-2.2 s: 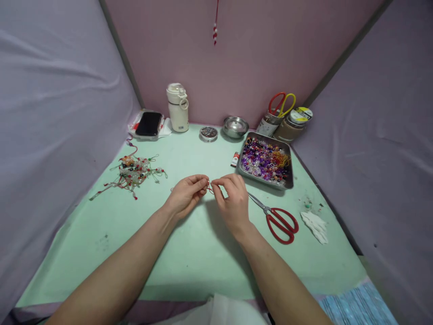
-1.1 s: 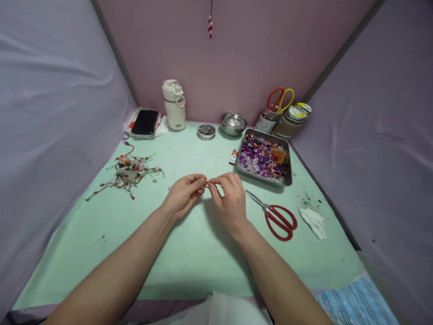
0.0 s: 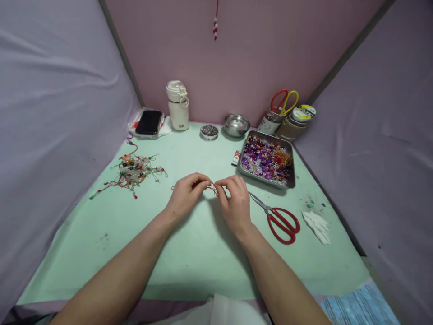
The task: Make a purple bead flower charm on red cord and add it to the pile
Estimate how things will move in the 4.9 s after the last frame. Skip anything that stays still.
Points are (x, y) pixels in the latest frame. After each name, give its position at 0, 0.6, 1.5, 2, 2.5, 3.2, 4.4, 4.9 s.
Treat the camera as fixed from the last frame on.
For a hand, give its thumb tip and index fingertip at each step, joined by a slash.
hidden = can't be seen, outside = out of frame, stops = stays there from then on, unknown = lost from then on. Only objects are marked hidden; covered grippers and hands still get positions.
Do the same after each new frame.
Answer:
left hand: (210, 183)/(212, 185) (212, 188)/(215, 189) (211, 188)/(215, 192) (208, 184)/(210, 188) (213, 187)/(214, 190) (208, 176)/(207, 179) (218, 188)/(217, 191) (218, 190)/(218, 194)
right hand: (219, 184)/(216, 187) (218, 186)/(216, 190) (220, 187)/(217, 192) (248, 186)/(238, 182) (217, 188)/(215, 188) (220, 187)/(216, 185) (222, 188)/(222, 193) (265, 168)/(261, 169)

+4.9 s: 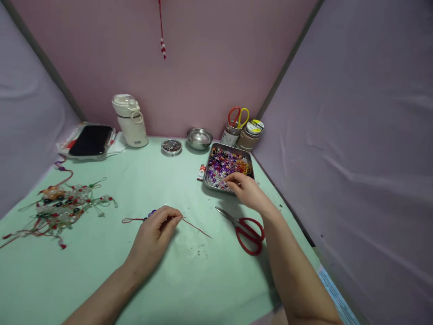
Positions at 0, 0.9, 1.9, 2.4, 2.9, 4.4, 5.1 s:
purple bead flower charm on red cord: (154, 215) (155, 214) (156, 214) (154, 214) (157, 218) (160, 221) (159, 222)
small red bead: hidden hidden hidden hidden (211, 167) (181, 216) (180, 217)
right hand: (228, 183)/(224, 184) (225, 162)/(215, 155) (227, 166)/(222, 167) (216, 162)/(215, 166) (212, 169)/(210, 170) (182, 218)/(185, 214) (182, 218)/(183, 216)

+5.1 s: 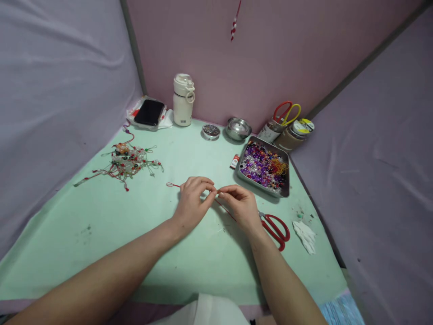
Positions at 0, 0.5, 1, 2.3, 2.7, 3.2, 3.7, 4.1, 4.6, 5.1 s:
right hand: (220, 193)/(220, 192) (222, 191)/(222, 191) (221, 192)/(221, 192) (222, 192)/(221, 192) (221, 193)/(220, 193) (219, 192)/(217, 194) (220, 193)/(218, 195) (233, 188)/(232, 191) (250, 186)/(247, 188) (234, 190)/(231, 184)

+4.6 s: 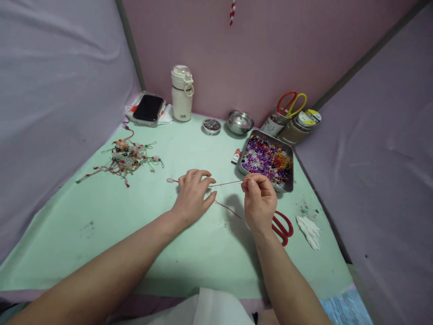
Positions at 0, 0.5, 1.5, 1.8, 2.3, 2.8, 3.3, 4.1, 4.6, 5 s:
left hand: (211, 190)/(214, 184) (213, 185)/(214, 188) (216, 186)/(220, 186) (216, 185)/(220, 188) (215, 187)/(217, 190) (214, 186)/(214, 191) (217, 189)/(216, 194) (213, 188)/(216, 192) (216, 186)/(218, 190) (218, 185)/(219, 188)
right hand: (250, 180)/(248, 182) (234, 185)/(232, 179) (221, 186)/(220, 184) (218, 187)/(217, 188) (220, 187)/(220, 191) (219, 191)/(220, 191) (220, 187)/(220, 190) (220, 189)/(219, 189) (221, 188)/(221, 190) (225, 185)/(222, 186)

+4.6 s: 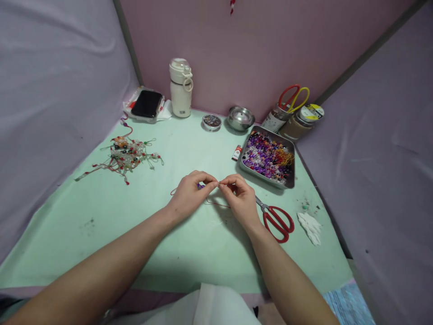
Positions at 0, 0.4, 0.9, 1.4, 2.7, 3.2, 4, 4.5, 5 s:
right hand: (221, 185)/(221, 186) (225, 182)/(223, 183) (222, 185)/(222, 185) (220, 186)/(221, 188) (226, 181)/(226, 179) (220, 186)/(225, 182) (222, 185)/(225, 187) (222, 188)/(225, 189) (224, 184)/(229, 190)

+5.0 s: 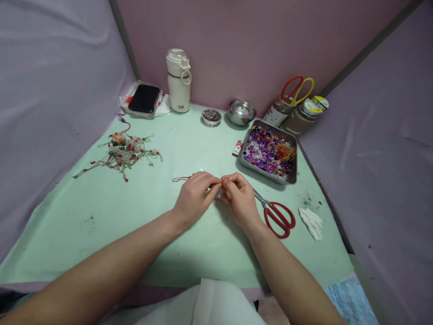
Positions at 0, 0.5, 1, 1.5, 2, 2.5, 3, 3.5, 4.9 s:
right hand: (223, 181)/(229, 186) (223, 181)/(231, 178) (225, 181)/(228, 176) (222, 187)/(225, 178) (225, 183)/(228, 176) (224, 184)/(227, 175) (222, 189)/(225, 177) (226, 182)/(229, 173) (221, 183)/(226, 184)

